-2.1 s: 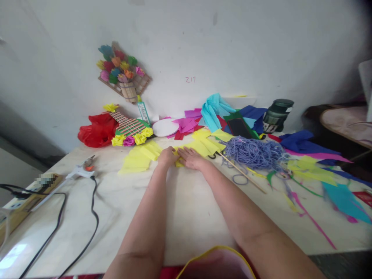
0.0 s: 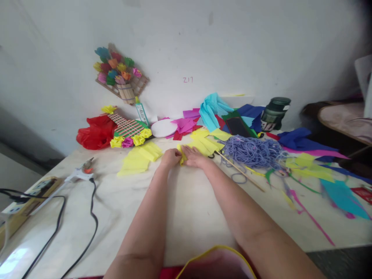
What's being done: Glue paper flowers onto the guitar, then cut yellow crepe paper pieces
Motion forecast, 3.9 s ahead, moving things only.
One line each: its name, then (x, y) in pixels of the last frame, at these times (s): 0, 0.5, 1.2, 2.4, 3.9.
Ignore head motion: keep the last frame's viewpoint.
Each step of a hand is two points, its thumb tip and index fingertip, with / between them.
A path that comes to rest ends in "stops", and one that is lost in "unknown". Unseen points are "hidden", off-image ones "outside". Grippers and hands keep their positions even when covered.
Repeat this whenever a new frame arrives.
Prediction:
yellow crepe paper strip: (182, 156) (183, 156) (182, 156) (183, 151) (176, 148)
left hand: (180, 157)/(181, 156) (180, 157)/(181, 152) (180, 154)/(175, 153) (181, 151)/(179, 150) (179, 148)/(180, 148)
right hand: (182, 162)/(181, 146) (181, 158)/(180, 148) (180, 165)/(180, 150) (184, 149)/(184, 139) (179, 154)/(176, 146)

